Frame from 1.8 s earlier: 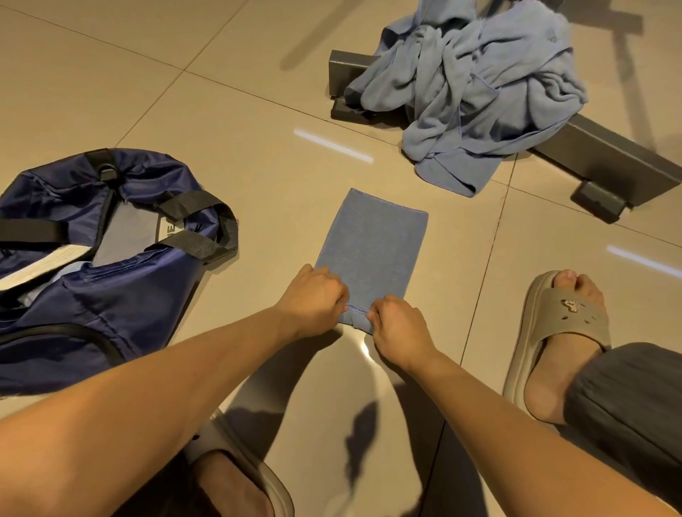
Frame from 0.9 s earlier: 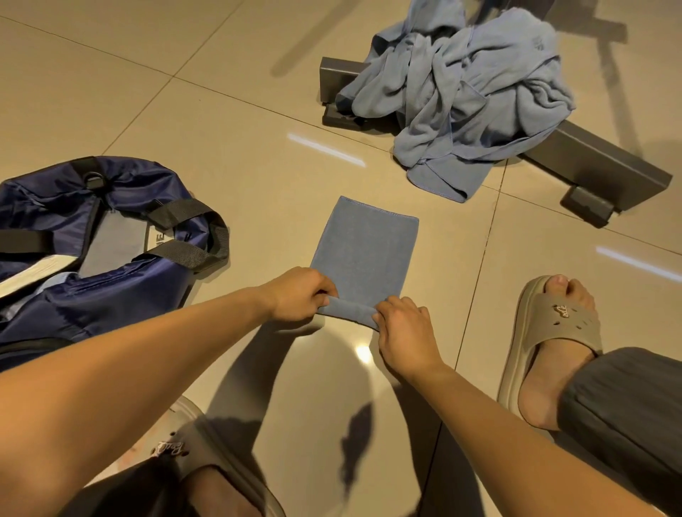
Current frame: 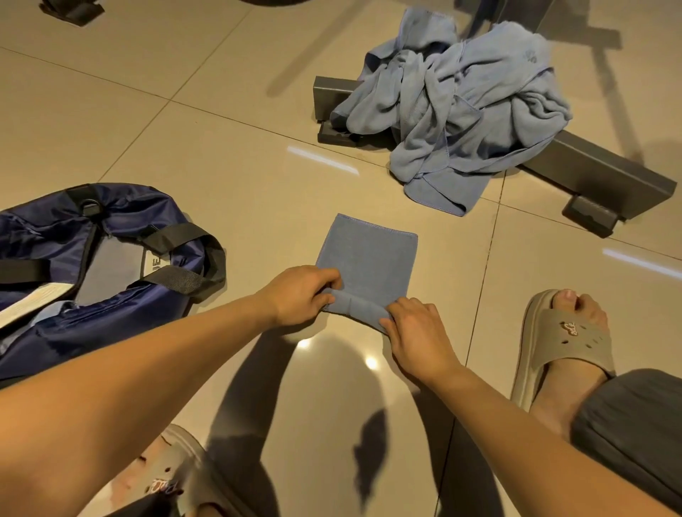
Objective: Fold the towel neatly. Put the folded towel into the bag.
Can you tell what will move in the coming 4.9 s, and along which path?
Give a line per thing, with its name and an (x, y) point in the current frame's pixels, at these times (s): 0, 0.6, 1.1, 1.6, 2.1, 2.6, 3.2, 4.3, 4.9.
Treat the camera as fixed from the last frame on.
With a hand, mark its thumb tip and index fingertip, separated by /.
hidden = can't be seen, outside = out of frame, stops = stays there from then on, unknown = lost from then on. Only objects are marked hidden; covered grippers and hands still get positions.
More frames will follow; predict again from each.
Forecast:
blue towel: (364, 275) (366, 265) (370, 256) (373, 247) (378, 234) (373, 231) (350, 231) (287, 135) (86, 170)
left hand: (332, 296)/(333, 293) (339, 288)/(338, 288) (340, 266)/(343, 265) (347, 254)/(349, 246) (358, 235)/(360, 228) (363, 238)/(365, 216) (355, 209)/(365, 243) (338, 220)/(333, 198) (121, 216)/(152, 225)
right hand: (386, 317)/(391, 325) (387, 300)/(388, 296) (399, 278)/(391, 273) (392, 257)/(394, 265) (401, 240)/(397, 241) (398, 246)/(392, 228) (376, 208)/(355, 193) (239, 33)/(221, 45) (30, 156)/(42, 157)

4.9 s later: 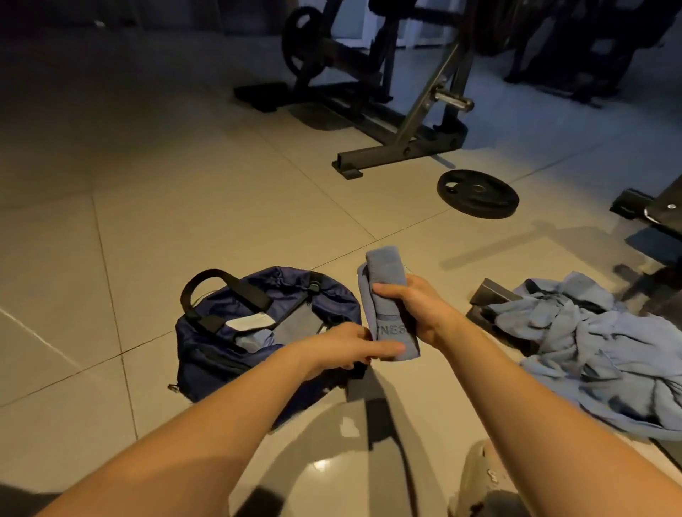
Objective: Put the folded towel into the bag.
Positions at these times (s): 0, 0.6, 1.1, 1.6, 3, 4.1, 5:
blue towel: (389, 305) (335, 321) (314, 317) (321, 321) (292, 344) (289, 351) (288, 351)
navy duffel bag: (266, 336) (266, 336) (266, 336) (282, 362) (307, 367) (302, 356) (299, 360)
left hand: (401, 338)/(392, 340) (310, 281)/(306, 293) (304, 293)/(299, 299) (273, 326)/(263, 314) (275, 293)/(276, 295) (276, 278)/(275, 281) (286, 307)/(283, 315)
right hand: (373, 289)/(371, 288) (324, 316)/(321, 314) (313, 318)/(307, 317) (326, 329)/(321, 320) (293, 348)/(294, 341) (299, 353)/(287, 353) (299, 350)/(294, 348)

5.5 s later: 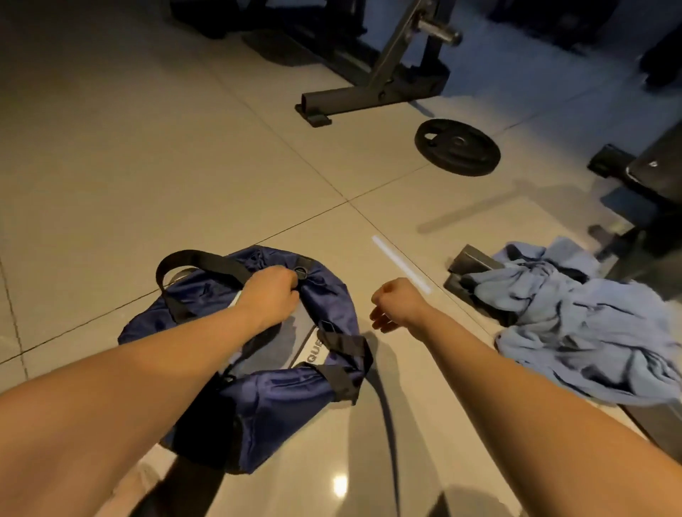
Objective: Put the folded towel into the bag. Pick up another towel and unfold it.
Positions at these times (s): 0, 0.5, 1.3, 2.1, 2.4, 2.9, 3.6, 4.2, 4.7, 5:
blue towel: hidden (569, 314) (581, 310) outside (621, 309) (581, 306) (566, 319) (483, 422) (444, 433) (436, 424)
navy duffel bag: (250, 357) (269, 376) stops
left hand: (292, 288)/(285, 295) (504, 339)/(498, 319) (592, 273)/(594, 275) outside/(673, 176) (557, 236)/(573, 240) (536, 297)/(499, 276) (490, 244)/(463, 244) (443, 394)/(443, 400) (401, 385)/(404, 391) (411, 385)/(406, 383)
right hand: (381, 302)/(376, 312) (580, 329)/(587, 325) (609, 282)/(610, 255) outside outside/(662, 207) (662, 203)/(673, 232) (673, 244)/outside (468, 453)/(487, 471) (511, 383)/(515, 394) (496, 372)/(499, 375)

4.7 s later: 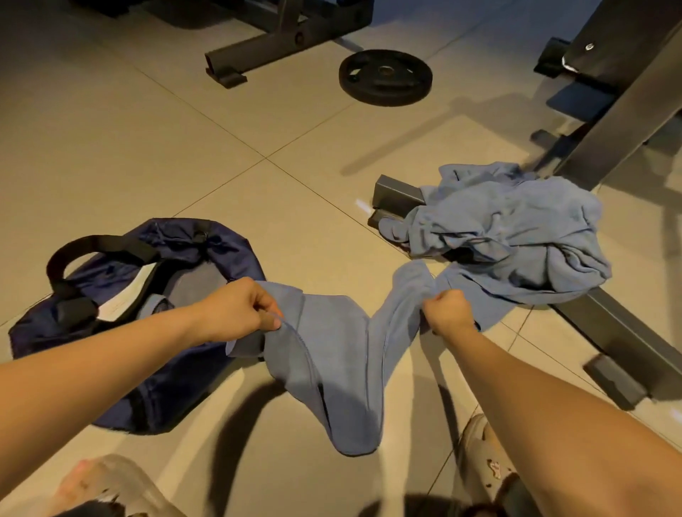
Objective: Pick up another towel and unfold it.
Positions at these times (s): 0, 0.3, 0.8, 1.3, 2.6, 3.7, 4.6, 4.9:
blue towel: (346, 362) (343, 356) (365, 359) (357, 295) (335, 311) (343, 329) (389, 327) (355, 356)
left hand: (280, 323)/(282, 328) (290, 321)/(284, 320) (322, 297)/(325, 301) (353, 240)/(360, 242) (352, 188)/(347, 186) (382, 180)/(374, 174) (337, 321)/(341, 318) (277, 367)/(265, 372)
right hand: (428, 305)/(431, 314) (419, 297)/(424, 299) (426, 256)/(441, 270) (429, 194)/(410, 185) (407, 210)/(405, 210) (383, 176)/(375, 194) (441, 213)/(450, 225) (410, 265)/(437, 256)

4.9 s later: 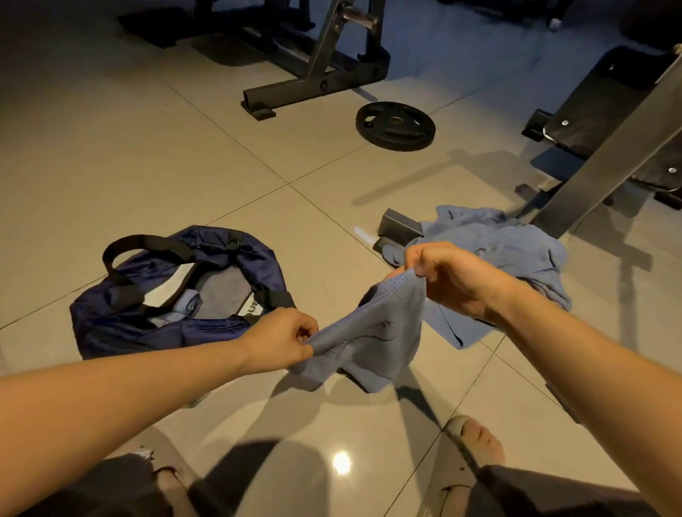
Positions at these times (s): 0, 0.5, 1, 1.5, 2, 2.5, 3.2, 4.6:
blue towel: (369, 339) (367, 381) (367, 384) (373, 386) (375, 386) (376, 386) (377, 364) (355, 288)
left hand: (304, 349)/(297, 349) (308, 399)/(303, 409) (317, 374)/(322, 377) (317, 387)/(317, 389) (312, 388)/(324, 385) (327, 383)/(331, 385) (305, 336)/(306, 339) (249, 226)/(256, 226)
right hand: (414, 275)/(433, 271) (430, 353)/(439, 353) (428, 372)/(421, 373) (456, 370)/(448, 374) (454, 371)/(445, 373) (456, 368)/(448, 371) (458, 357)/(448, 348) (464, 239)/(456, 238)

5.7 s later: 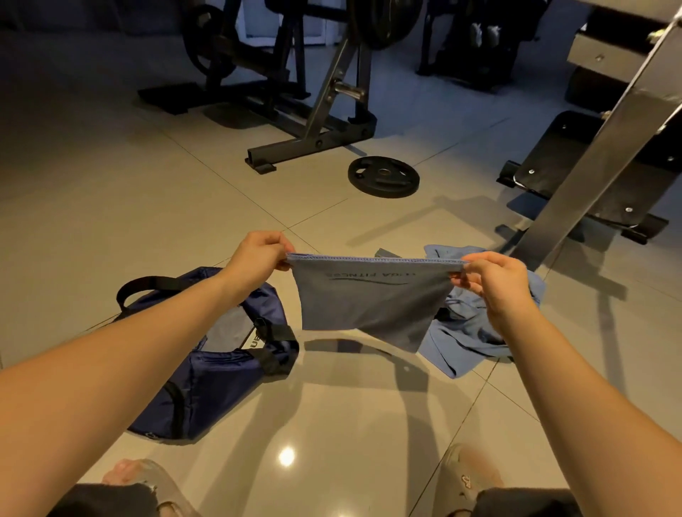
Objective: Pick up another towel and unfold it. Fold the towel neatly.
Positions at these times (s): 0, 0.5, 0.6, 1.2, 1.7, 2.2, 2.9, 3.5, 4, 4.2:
blue towel: (370, 298) (356, 414) (356, 420) (357, 433) (356, 436) (358, 419) (358, 426) (355, 443) (357, 450) (356, 452)
left hand: (278, 256)/(291, 259) (277, 446)/(279, 459) (276, 469)/(282, 478) (302, 453)/(299, 460) (322, 356)/(324, 347) (309, 343)/(314, 341) (297, 371)/(303, 370) (281, 477)/(282, 463) (276, 496)/(285, 483) (276, 498)/(285, 485)
right hand: (466, 273)/(459, 267) (430, 457)/(432, 460) (428, 480)/(431, 484) (418, 449)/(410, 455) (417, 374)/(416, 361) (416, 362)/(420, 355) (435, 397)/(427, 393) (434, 480)/(425, 479) (427, 488)/(426, 500) (430, 501)/(428, 493)

